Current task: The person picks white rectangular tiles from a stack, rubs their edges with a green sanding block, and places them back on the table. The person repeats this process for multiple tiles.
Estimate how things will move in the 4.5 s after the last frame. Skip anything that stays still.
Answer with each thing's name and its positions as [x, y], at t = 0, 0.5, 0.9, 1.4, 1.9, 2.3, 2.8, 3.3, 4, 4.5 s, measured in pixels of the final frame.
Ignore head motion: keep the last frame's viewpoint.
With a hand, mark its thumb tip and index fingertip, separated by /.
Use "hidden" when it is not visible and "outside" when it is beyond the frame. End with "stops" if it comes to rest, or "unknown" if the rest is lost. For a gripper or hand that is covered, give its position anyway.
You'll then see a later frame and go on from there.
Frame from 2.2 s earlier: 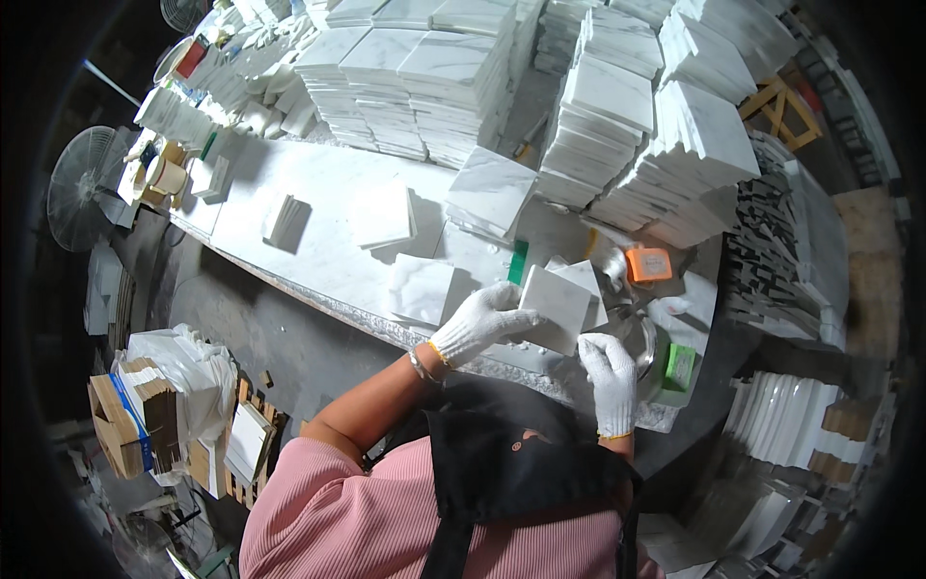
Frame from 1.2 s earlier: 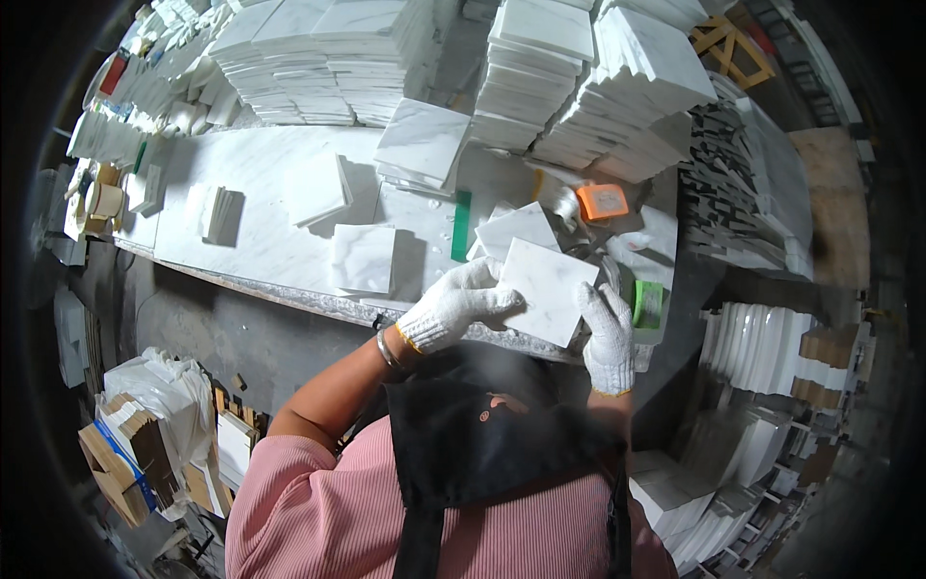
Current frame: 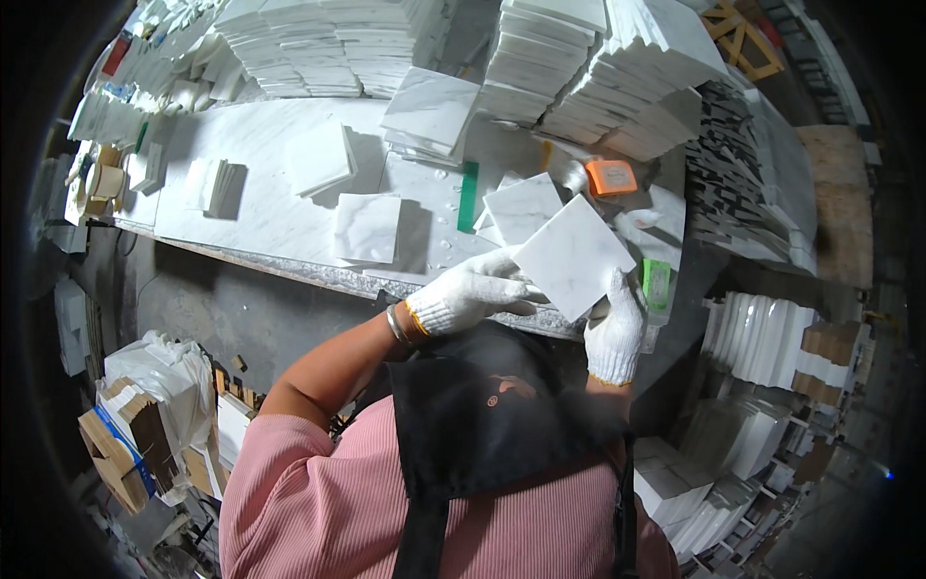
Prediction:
white marble tile: [574, 258] [556, 283] [556, 307] [577, 307] [565, 305] [559, 300] [558, 298] [544, 266] [527, 236] [544, 246]
green sanding block: [657, 284] [657, 284] [657, 284] [657, 284] [657, 284] [657, 284] [657, 284] [660, 280] [661, 282] [593, 253]
left hand: [524, 281]/[545, 258] [540, 289]/[546, 276] [548, 293]/[552, 282] [560, 300]/[571, 284] [561, 303]/[567, 289] [554, 296]/[559, 286] [549, 296]/[555, 284] [538, 265]/[542, 249] [497, 275]/[535, 199] [524, 273]/[552, 216]
right hand: [614, 275]/[610, 252] [619, 272]/[628, 246] [593, 291]/[589, 277] [614, 316]/[614, 301] [610, 293]/[605, 283] [637, 292]/[635, 287] [590, 303]/[600, 299] [641, 297]/[655, 290] [655, 286]/[675, 271] [594, 252]/[607, 236]

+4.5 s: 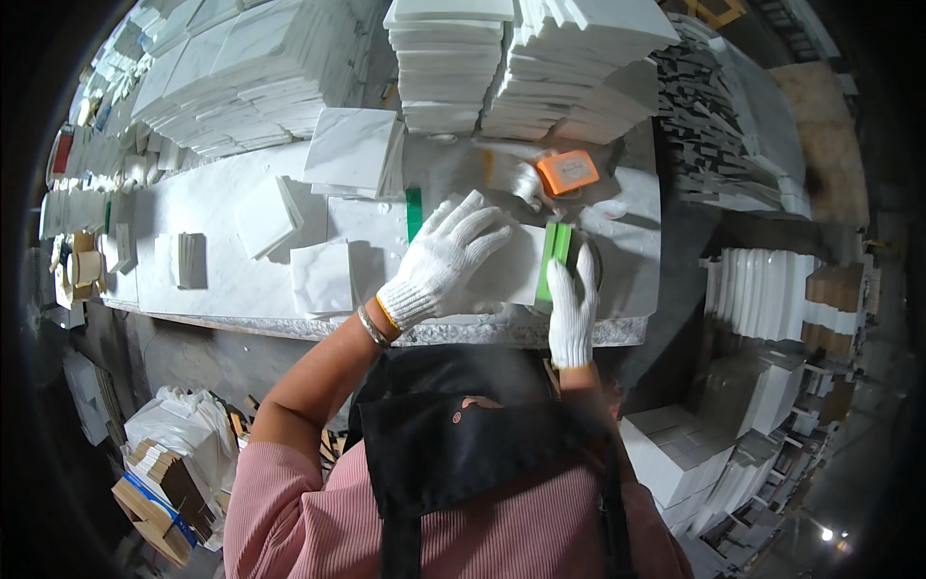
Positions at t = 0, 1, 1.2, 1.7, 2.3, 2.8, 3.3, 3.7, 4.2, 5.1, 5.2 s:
green sanding block: [556, 261] [543, 284] [548, 262] [557, 226] [552, 298] [589, 239] [575, 255] [565, 264] [558, 258] [534, 202] [532, 196]
left hand: [486, 294]/[504, 230] [495, 297]/[509, 233] [495, 296]/[510, 232] [497, 299]/[508, 231] [480, 300]/[496, 230] [458, 295]/[448, 238] [507, 293]/[494, 222] [495, 289]/[487, 213] [504, 294]/[494, 212] stops
right hand: [557, 260]/[572, 235] [542, 283]/[571, 244] [543, 269]/[576, 230] [547, 242]/[576, 206] [524, 299]/[558, 254] [583, 237]/[579, 203] [576, 251]/[557, 221] [565, 259]/[557, 224] [553, 258]/[559, 212] [527, 213]/[541, 166] [526, 214]/[540, 167]

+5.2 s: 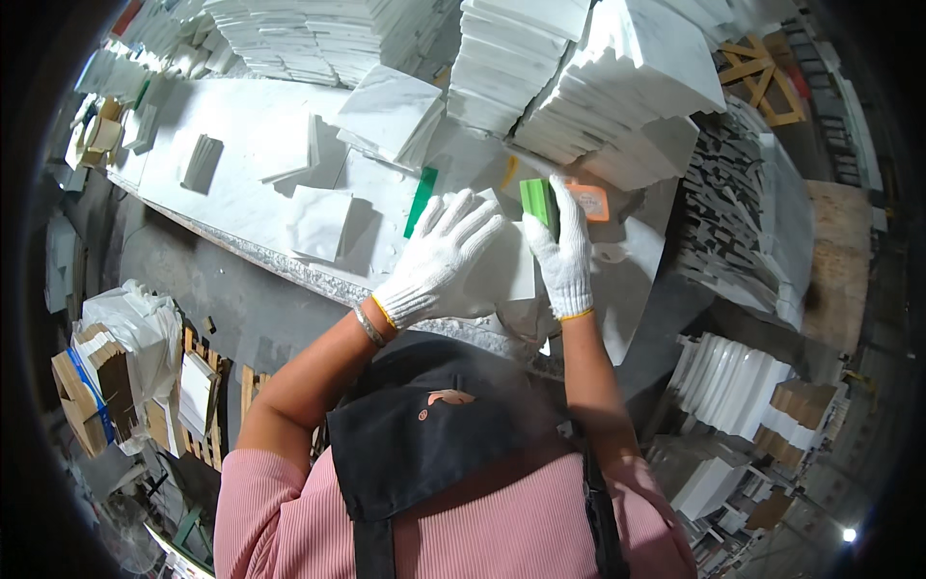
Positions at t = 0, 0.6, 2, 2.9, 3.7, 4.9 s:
green sanding block: [538, 211] [537, 252] [562, 286] [536, 211] [535, 255] [556, 279]
left hand: [483, 297]/[500, 217] [480, 298]/[495, 216] [472, 308]/[468, 223] [476, 301]/[483, 221] [473, 301]/[483, 224] [455, 254]/[497, 192]
right hand: [527, 227]/[555, 188] [525, 261]/[552, 220] [571, 289]/[562, 257] [526, 231]/[552, 192] [525, 262]/[553, 224] [571, 277]/[559, 244]

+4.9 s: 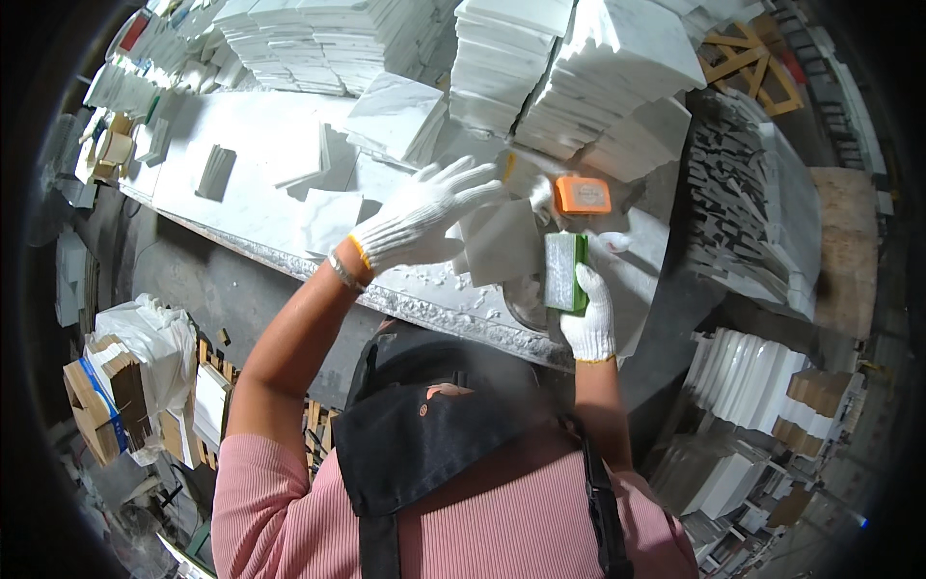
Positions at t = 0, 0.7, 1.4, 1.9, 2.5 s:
green sanding block: [566, 271] [551, 219] [557, 279] [552, 257] [545, 194]
left hand: [466, 248]/[504, 186] [490, 276]/[498, 200] [483, 277]/[496, 205] [481, 272]/[498, 205] [472, 262]/[498, 208]
right hand: [580, 267]/[567, 237] [548, 226]/[556, 202] [544, 276]/[569, 239] [543, 256]/[566, 219] [540, 207]/[560, 172]

